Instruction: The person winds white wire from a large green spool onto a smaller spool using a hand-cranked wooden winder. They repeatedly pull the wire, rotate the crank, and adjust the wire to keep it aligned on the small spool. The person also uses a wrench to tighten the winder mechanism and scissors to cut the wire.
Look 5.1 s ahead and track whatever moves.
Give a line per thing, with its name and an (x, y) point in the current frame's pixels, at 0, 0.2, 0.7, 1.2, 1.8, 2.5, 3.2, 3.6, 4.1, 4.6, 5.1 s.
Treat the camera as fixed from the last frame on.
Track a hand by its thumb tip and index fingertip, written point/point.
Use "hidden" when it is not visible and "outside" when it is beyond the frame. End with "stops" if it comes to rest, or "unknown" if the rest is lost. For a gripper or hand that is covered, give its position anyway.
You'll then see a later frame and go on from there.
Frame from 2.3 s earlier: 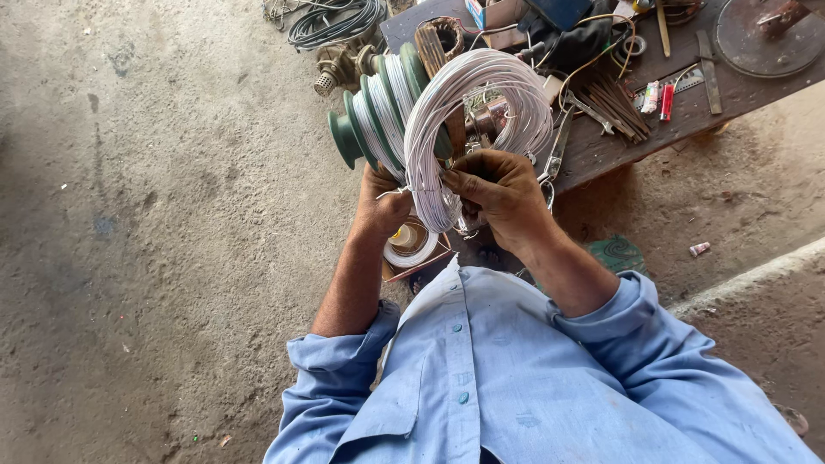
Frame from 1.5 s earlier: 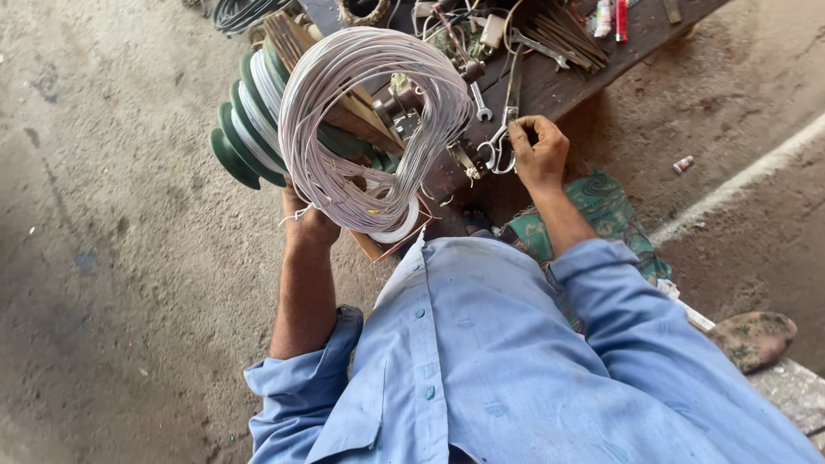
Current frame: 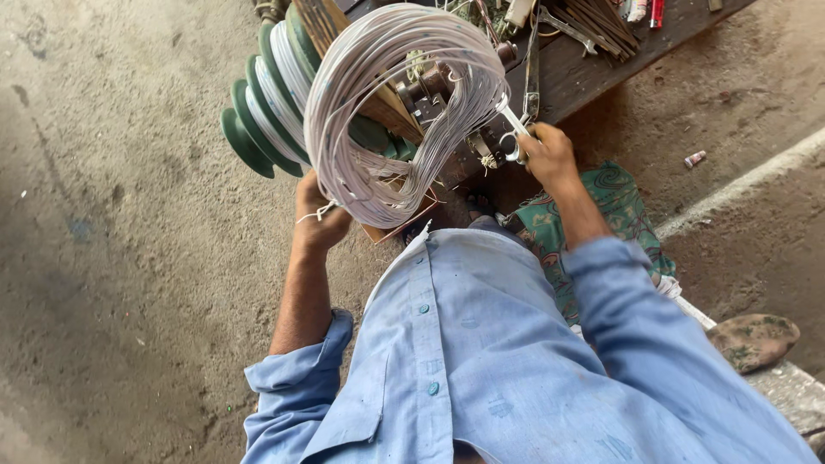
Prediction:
coil of white wire: (402, 111) (413, 108) (416, 90) (412, 97) (408, 96) (426, 108) (418, 102) (417, 104) (422, 105) (409, 96) (410, 108)
steel open-ended wrench: (514, 121) (538, 170) hidden hidden hidden hidden hidden hidden hidden hidden (464, 186)
large green stepped spool: (277, 101) (288, 95) (296, 77) (290, 83) (283, 82) (295, 100) (289, 95) (286, 98) (289, 99) (280, 86) (280, 98)
slotted wooden winder arm: (367, 77) (385, 88) (394, 78) (386, 83) (386, 85) (401, 103) (396, 95) (393, 99) (399, 98) (386, 79) (387, 95)
left hand: (363, 196)/(357, 174) (380, 187)/(372, 158) (389, 176)/(378, 145) (395, 168)/(381, 139) (389, 182)/(379, 158) (383, 172)/(374, 145) (385, 163)/(377, 145) (377, 162)/(369, 145) (382, 168)/(374, 147) (386, 173)/(376, 151) (379, 176)/(370, 159)
right hand: (520, 135)/(518, 141) (541, 190)/(540, 189) (453, 165)/(460, 160) (448, 166)/(454, 161) (444, 170)/(453, 176) (445, 169)/(446, 167) (445, 167)/(450, 166) (433, 153)/(434, 153) (451, 171)/(459, 168) (435, 154)/(442, 161) (461, 197)/(469, 211)

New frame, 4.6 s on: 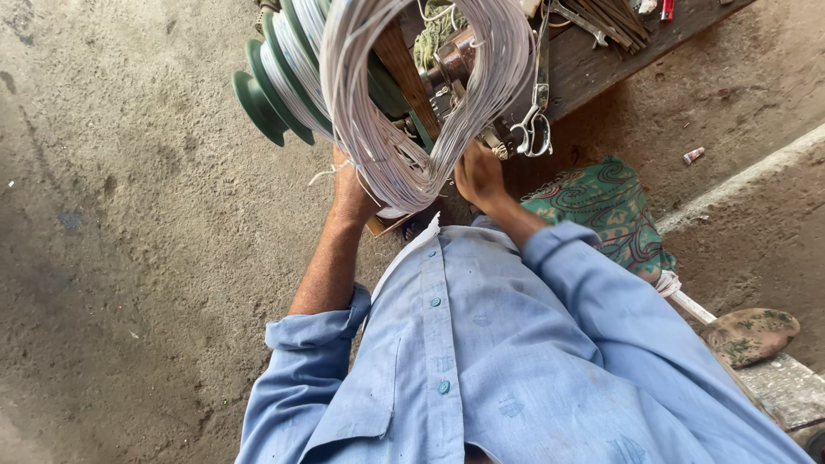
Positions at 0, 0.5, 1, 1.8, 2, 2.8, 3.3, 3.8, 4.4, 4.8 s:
coil of white wire: (423, 85) (423, 97) (411, 92) (420, 70) (419, 69) (437, 54) (460, 50) (465, 49) (435, 58) (389, 83)
steel open-ended wrench: hidden (474, 179) (534, 114) (524, 102) stops
large green stepped spool: (291, 72) (291, 85) (287, 81) (291, 70) (287, 61) (319, 51) (332, 45) (334, 42) (307, 45) (261, 68)
slotted wooden winder arm: (400, 67) (400, 84) (384, 70) (393, 58) (390, 49) (407, 33) (430, 30) (438, 28) (409, 37) (363, 57)
left hand: (398, 164)/(388, 140) (390, 167)/(381, 149) (389, 163)/(377, 143) (414, 175)/(394, 133) (412, 172)/(395, 139) (419, 164)/(409, 134) (427, 163)/(413, 136) (422, 154)/(415, 136) (421, 167)/(404, 134) (366, 146)/(375, 133)
right hand: (446, 145)/(452, 153) (471, 189)/(478, 204) (524, 116)/(528, 132) (492, 132)/(491, 127) (454, 135)/(447, 136) (450, 83)/(444, 83) (443, 85)/(437, 83) (444, 97)/(438, 92) (434, 105)/(434, 92) (434, 104)/(426, 102)

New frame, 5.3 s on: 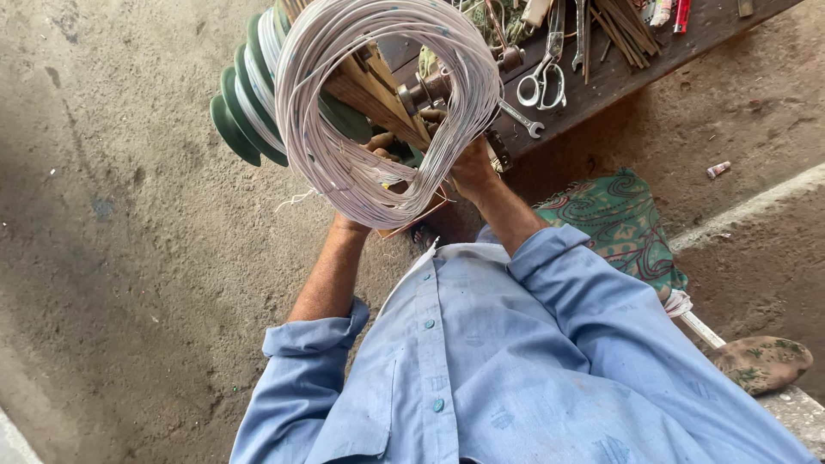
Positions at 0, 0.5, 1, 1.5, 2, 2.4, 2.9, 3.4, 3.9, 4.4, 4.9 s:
coil of white wire: (387, 106) (408, 99) (392, 103) (380, 119) (327, 134) (286, 109) (308, 103) (402, 75) (394, 99) (408, 87) (424, 162)
large green stepped spool: (260, 93) (276, 94) (267, 93) (260, 99) (246, 97) (332, 123) (228, 120) (243, 104) (242, 111) (241, 120) (219, 124)
slotted wooden winder arm: (365, 88) (373, 92) (369, 94) (363, 92) (385, 97) (421, 106) (372, 91) (332, 111) (315, 104) (299, 93) (281, 81)
left hand: (378, 158)/(379, 144) (369, 153)/(365, 144) (374, 160)/(377, 147) (399, 170)/(386, 155) (399, 177)/(380, 164) (399, 173)/(383, 171) (389, 165)/(373, 158) (389, 174)/(372, 144) (373, 174)/(368, 152) (370, 173)/(370, 158) (363, 177)/(365, 128)
right hand: (420, 144)/(420, 120) (428, 136)/(426, 118) (429, 148)/(435, 131) (441, 139)/(436, 146) (485, 192)/(490, 189) (535, 110)/(550, 111) (489, 111)/(501, 90) (535, 114)/(537, 111) (341, 216)/(366, 161) (358, 182)/(379, 169) (411, 185)/(421, 162)

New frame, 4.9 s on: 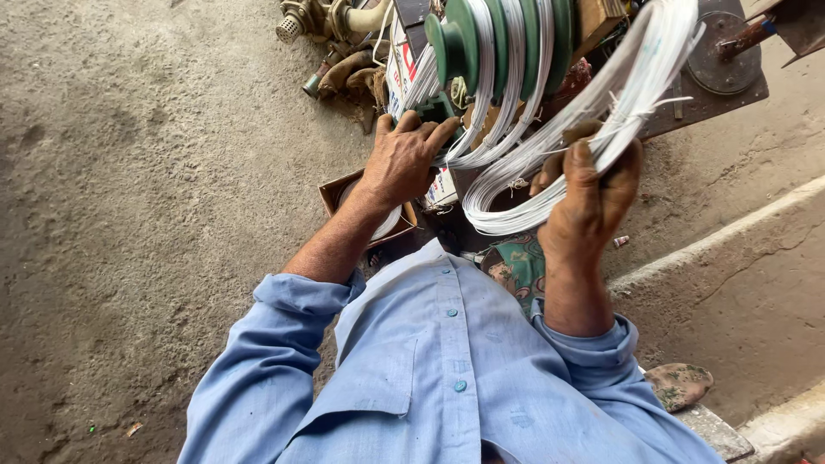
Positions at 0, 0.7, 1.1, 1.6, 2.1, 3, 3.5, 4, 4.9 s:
coil of white wire: (593, 129) (587, 140) (571, 140) (556, 145) (545, 148) (545, 147) (539, 151) (529, 153) (501, 164)
large green stepped spool: (500, 41) (500, 41) (500, 41) (500, 41) (500, 41) (500, 41) (500, 41) (500, 41) (469, 27)
slotted wooden winder arm: (598, 21) (598, 21) (598, 21) (598, 21) (598, 21) (598, 21) (598, 21) (598, 21) (550, 31)
hollow green spool section: (436, 116) (424, 133) (422, 134) (423, 133) (430, 132) (432, 129) (428, 129) (423, 127) (427, 134)
left hand: (428, 164)/(453, 118) (413, 122)/(380, 73) (434, 110)/(418, 68) (411, 125)/(423, 90) (391, 125)/(429, 115) (412, 161)/(415, 140) (426, 156)/(412, 133) (420, 143)/(405, 131) (427, 150)/(418, 128)
right hand: (581, 143)/(577, 132) (573, 172)/(586, 153) (554, 175)/(578, 138) (540, 176)/(551, 148) (532, 172)/(545, 148) (527, 173)/(546, 155) (520, 176)/(535, 156) (510, 176)/(525, 156) (478, 190)/(490, 174)

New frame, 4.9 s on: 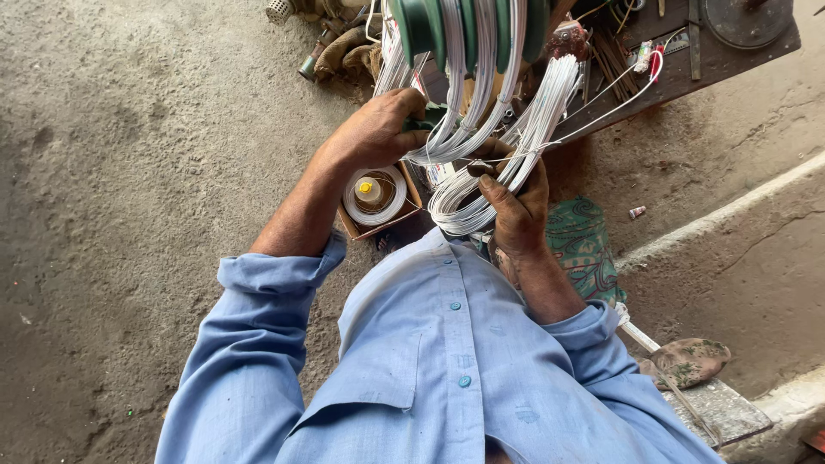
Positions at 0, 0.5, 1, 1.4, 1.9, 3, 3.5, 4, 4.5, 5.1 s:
coil of white wire: (509, 152) (507, 170) (510, 166) (513, 172) (513, 177) (504, 175) (490, 181) (489, 180) (484, 182) (483, 188)
large green stepped spool: (467, 21) (519, 2) (520, 30) (541, 51) (555, 64) (545, 74) (509, 82) (509, 78) (487, 84) (470, 93)
slotted wooden winder arm: (557, 18) (597, 24) (588, 72) (594, 99) (606, 114) (603, 122) (571, 122) (571, 118) (552, 123) (534, 130)
hollow green spool section: (431, 121) (413, 115) (414, 111) (429, 106) (447, 103) (449, 118) (432, 121) (429, 121) hidden hidden
left hand: (431, 139)/(421, 115) (406, 144)/(398, 124) (416, 137)/(406, 118) (429, 132)/(420, 115) (446, 134)/(439, 114) (450, 148)/(439, 131) (430, 150)/(427, 141) (434, 149)/(430, 140) (424, 160)/(419, 150) (412, 169)/(410, 152)
right hand: (486, 180)/(498, 163) (484, 192)/(495, 175) (480, 184)/(492, 159) (487, 183)/(499, 159) (491, 183)/(502, 167) (469, 175)/(480, 160) (455, 185)/(465, 172) (457, 183)/(469, 167) (450, 190)/(459, 174) (448, 198)/(454, 189)

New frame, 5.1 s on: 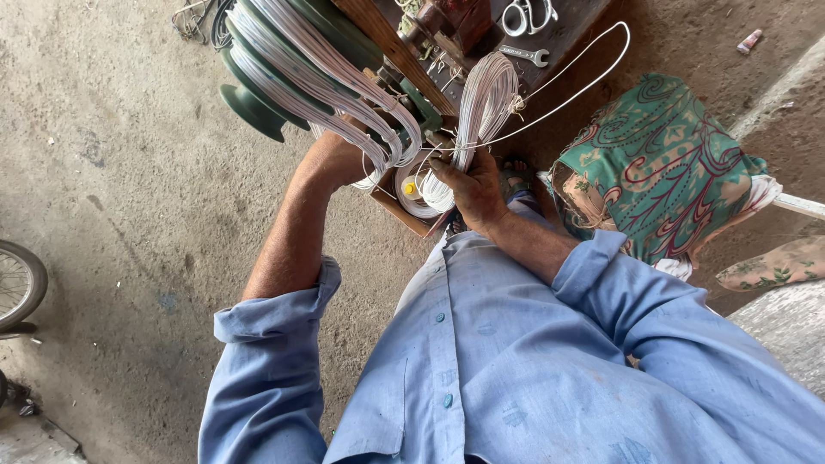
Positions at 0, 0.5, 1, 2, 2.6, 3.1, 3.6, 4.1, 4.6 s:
coil of white wire: (472, 131) (478, 138) (474, 145) (476, 136) (468, 136) (466, 137) (460, 143) (462, 141) (456, 145)
large green stepped spool: (291, 64) (278, 66) (282, 79) (293, 64) (333, 56) (359, 54) (374, 52) (359, 54) (328, 75)
slotted wooden winder arm: (397, 54) (378, 50) (381, 62) (394, 51) (423, 47) (438, 10) (453, 2) (443, 12) (409, 42)
hollow green spool section: hidden hidden hidden hidden (364, 127) (376, 133) (382, 138) (379, 136) (360, 147)
left hand: (386, 154)/(378, 137) (382, 165)/(377, 143) (392, 166)/(387, 143) (381, 145)/(366, 116) (343, 114)/(341, 98) (359, 112)/(354, 94) (349, 123)/(353, 117) (375, 145)/(339, 122) (341, 152)/(313, 148)
right hand: (436, 165)/(440, 150) (440, 166)/(445, 152) (437, 175)/(437, 160) (443, 165)/(446, 154) (445, 167)/(450, 157) (445, 165)/(448, 156) (444, 170)/(448, 157) (441, 171)/(445, 163) (431, 178)/(435, 169)

